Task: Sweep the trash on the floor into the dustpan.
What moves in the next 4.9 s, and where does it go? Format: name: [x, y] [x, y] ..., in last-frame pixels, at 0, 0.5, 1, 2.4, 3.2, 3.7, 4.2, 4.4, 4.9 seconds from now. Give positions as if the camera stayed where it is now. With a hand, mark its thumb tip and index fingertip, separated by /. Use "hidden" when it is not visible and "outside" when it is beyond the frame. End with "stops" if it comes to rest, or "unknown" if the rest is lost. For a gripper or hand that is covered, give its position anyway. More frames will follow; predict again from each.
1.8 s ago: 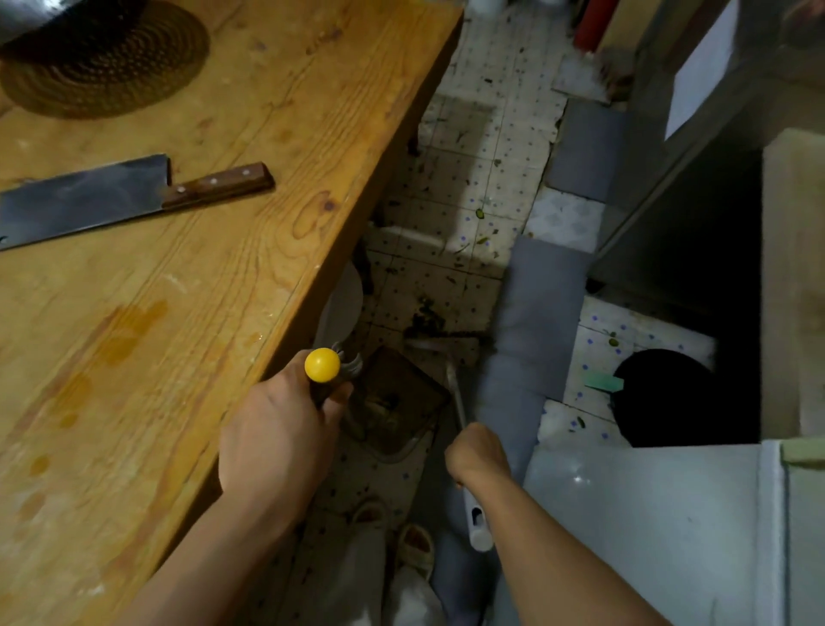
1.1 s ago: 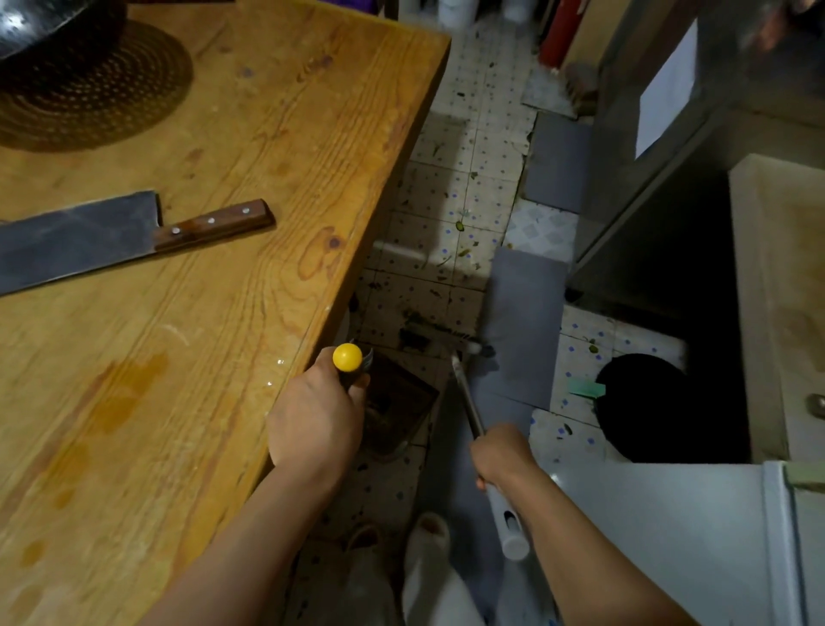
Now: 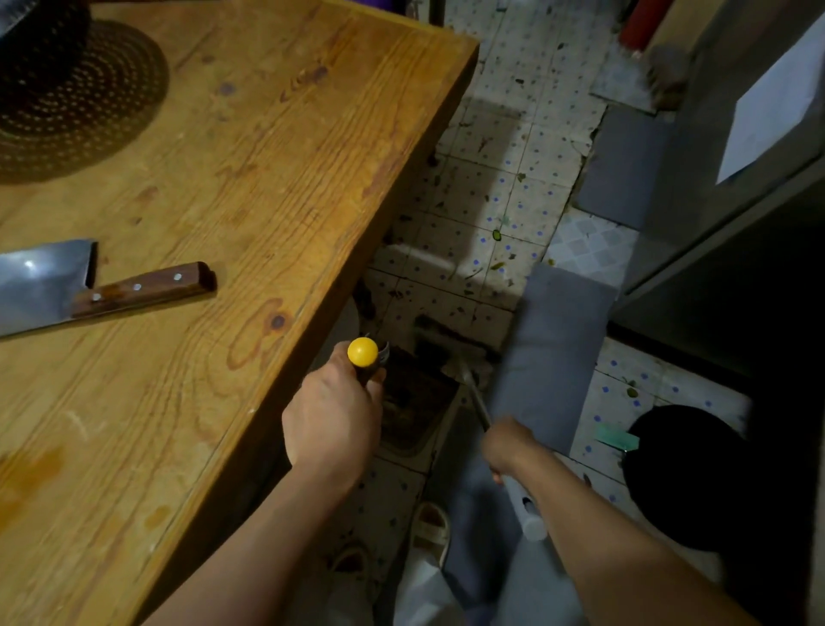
dustpan with yellow-tipped long handle: [407, 399] [385, 435] [373, 455] outside outside outside [256, 609] [283, 559] [401, 399]
broom with gray handle: [476, 398] [478, 440] [450, 466] [398, 550] [412, 607] [426, 499] [452, 499] [445, 459] [482, 350]
pile of vegetable scraps: [429, 354] [387, 450] [364, 479] outside outside outside outside outside [399, 418]
left hand: [375, 361]/[353, 339] [342, 391]/[319, 361] [336, 409]/[312, 379] outside outside outside [216, 622]/[207, 576] [248, 566]/[235, 535] [376, 416]/[366, 384]
right hand: [492, 437]/[489, 438] [509, 482]/[507, 493] [474, 506]/[471, 512] [405, 561]/[399, 583] [431, 612]/outside [439, 523]/[437, 545] [463, 520]/[462, 539] [456, 475]/[453, 496] [489, 371]/[489, 382]

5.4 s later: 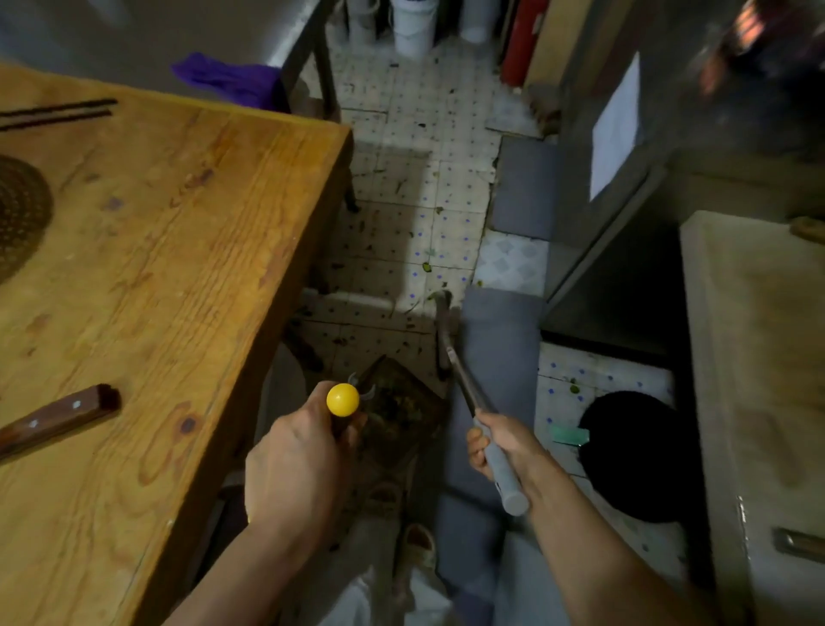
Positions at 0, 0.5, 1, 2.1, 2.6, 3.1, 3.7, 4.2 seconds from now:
dustpan with yellow-tipped long handle: [393, 407] [449, 362] [522, 356] [554, 377] [555, 387] [556, 387] [554, 392] [552, 372]
broom with gray handle: [465, 382] [522, 400] [598, 445] [572, 477] [572, 461] [601, 456] [574, 497] [575, 440]
pile of vegetable scraps: [397, 408] [455, 362] [521, 349] [557, 369] [560, 380] [559, 381] [557, 386] [555, 364]
left hand: [361, 410]/[350, 387] [421, 348]/[418, 326] [505, 333]/[496, 312] [523, 356]/[519, 326] [522, 362]/[515, 338] [529, 366]/[523, 342] [529, 368]/[520, 348] [529, 351]/[522, 333]
right hand: [470, 413]/[474, 421] [524, 424]/[529, 438] [580, 461]/[585, 473] [531, 482]/[532, 491] [532, 468]/[533, 478] [563, 470]/[558, 472] [528, 499]/[529, 511] [551, 455]/[545, 460]

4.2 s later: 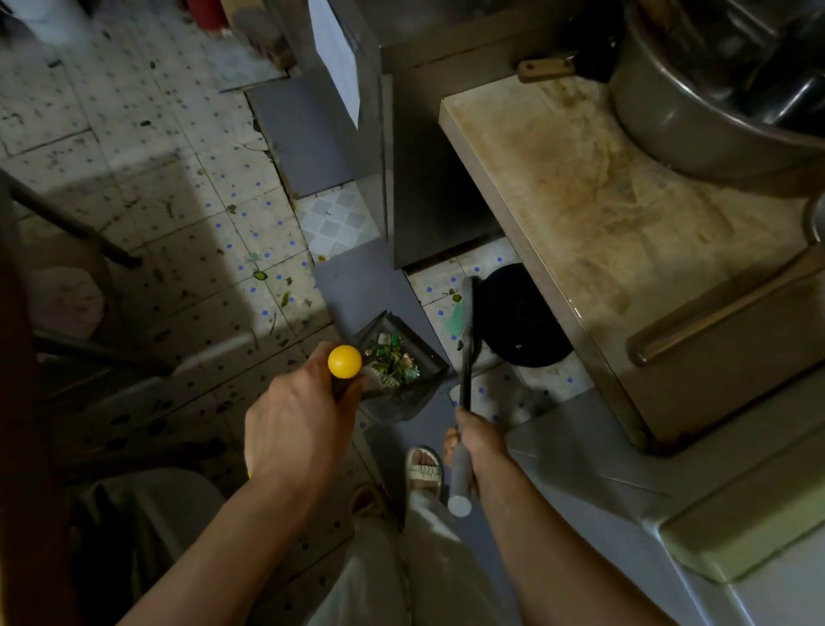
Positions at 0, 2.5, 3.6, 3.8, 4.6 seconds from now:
dustpan with yellow-tipped long handle: [394, 373] [449, 294] [444, 299] [447, 298] [449, 306]
broom with gray handle: [465, 385] [496, 319] [503, 336] [510, 333] [523, 339]
pile of vegetable scraps: [392, 363] [453, 283] [446, 291] [449, 290] [448, 299]
left hand: [360, 369]/[343, 352] [447, 229]/[430, 223] [457, 214]/[442, 208] [467, 203]/[452, 197] [454, 219]/[441, 210]
right hand: [455, 410]/[452, 424] [516, 348]/[518, 347] [508, 358]/[508, 357] [512, 355]/[513, 357] [533, 357]/[530, 364]

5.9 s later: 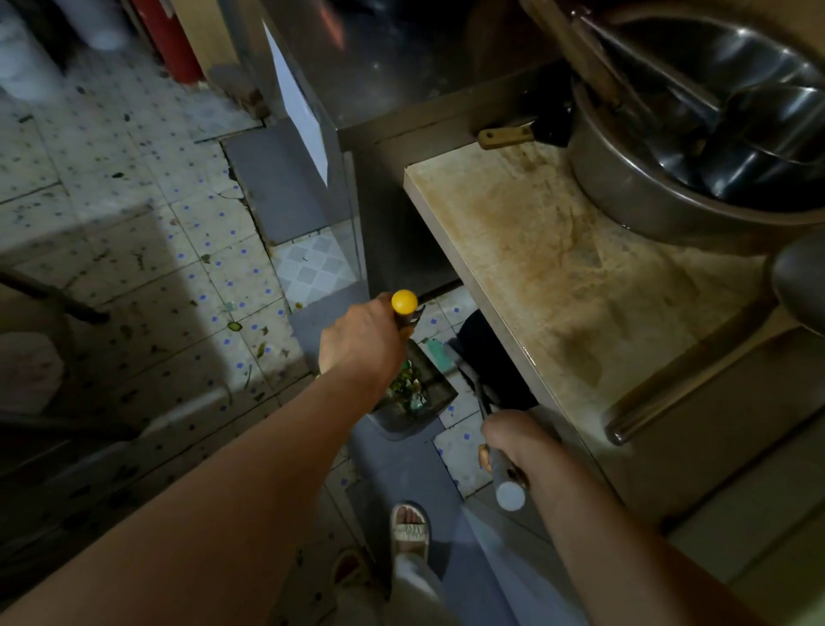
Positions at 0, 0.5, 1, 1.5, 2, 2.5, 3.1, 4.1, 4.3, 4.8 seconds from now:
dustpan with yellow-tipped long handle: [407, 395] [424, 379] [416, 400] [412, 397] [427, 372] [426, 370] [425, 375] [421, 378] [432, 378] [422, 389]
broom with gray handle: hidden [483, 366] [475, 428] [476, 398] [479, 353] [470, 348] [487, 367] [494, 363] [484, 376] [476, 394]
green wrapper: [438, 355] [438, 355] [438, 355] [438, 355] [438, 355] [438, 355] [446, 341] [442, 357] [451, 351] [449, 369]
pile of vegetable scraps: [409, 388] [422, 371] [419, 395] [409, 391] [427, 369] [425, 365] [422, 369] [419, 371] [430, 371] [421, 379]
left hand: [403, 316]/[387, 310] [410, 309]/[394, 303] [402, 325]/[391, 314] [393, 326]/[380, 323] [414, 301]/[401, 296] [414, 298]/[397, 289] [412, 305]/[399, 294] [423, 287]/[410, 279] [429, 293]/[417, 286] [418, 308]/[403, 299]

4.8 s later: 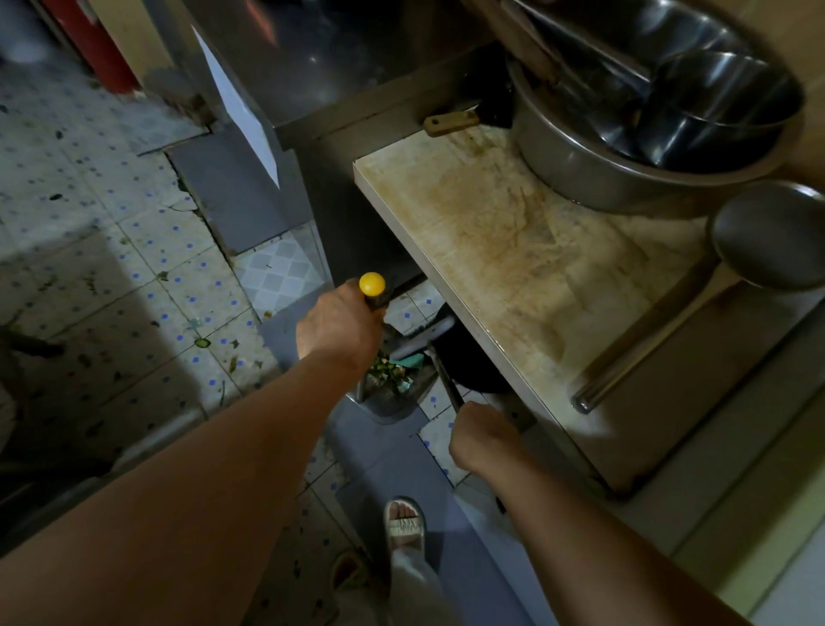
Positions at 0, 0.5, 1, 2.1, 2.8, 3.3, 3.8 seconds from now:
dustpan with yellow-tipped long handle: [389, 383] [384, 377] [381, 378] [307, 492] outside [58, 607] outside
broom with gray handle: [447, 382] [462, 363] [447, 358] [403, 492] [379, 547] [247, 514] [152, 416]
green wrapper: [411, 360] [398, 357] [395, 356] [321, 440] [245, 563] [93, 547] outside
pile of vegetable scraps: [388, 374] [380, 370] [376, 370] [304, 486] outside [58, 617] outside
left hand: [377, 303]/[361, 296] [369, 292]/[351, 285] [364, 295]/[345, 288] [263, 435]/[244, 425] outside outside outside
right hand: [467, 433]/[467, 416] [466, 422]/[473, 410] [455, 399]/[455, 400] [420, 495]/[435, 526] [392, 560]/[397, 570] [257, 519]/[262, 533] [182, 418]/[175, 430]

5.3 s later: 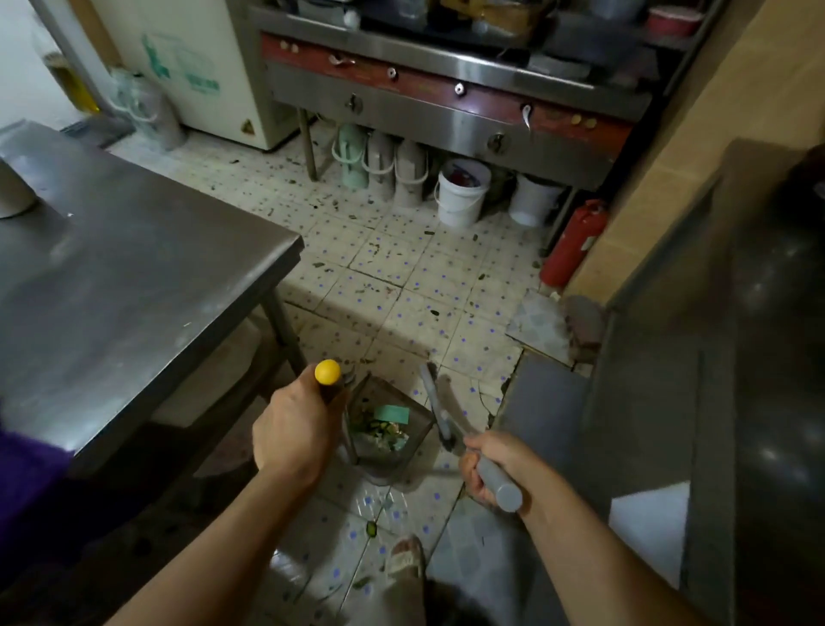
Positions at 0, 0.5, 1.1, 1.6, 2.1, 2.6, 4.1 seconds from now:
dustpan with yellow-tipped long handle: [380, 431] [387, 309] [415, 268] [429, 330] [420, 460] outside outside
broom with gray handle: [456, 434] [435, 312] [419, 256] [423, 311] [385, 421] [310, 538] [104, 606]
green wrapper: [392, 413] [392, 296] [412, 258] [425, 318] [403, 447] outside outside
pile of vegetable scraps: [382, 435] [389, 311] [417, 270] [435, 331] [418, 463] outside outside
left hand: [340, 382]/[331, 375] [351, 280]/[338, 273] [375, 255]/[358, 258] [376, 324]/[358, 334] [343, 479]/[345, 498] outside outside
right hand: [464, 443]/[469, 453] [438, 318]/[438, 320] [426, 263]/[431, 259] [422, 315]/[433, 312] [390, 410]/[390, 413] [309, 534]/[312, 537] [131, 605]/[137, 599]

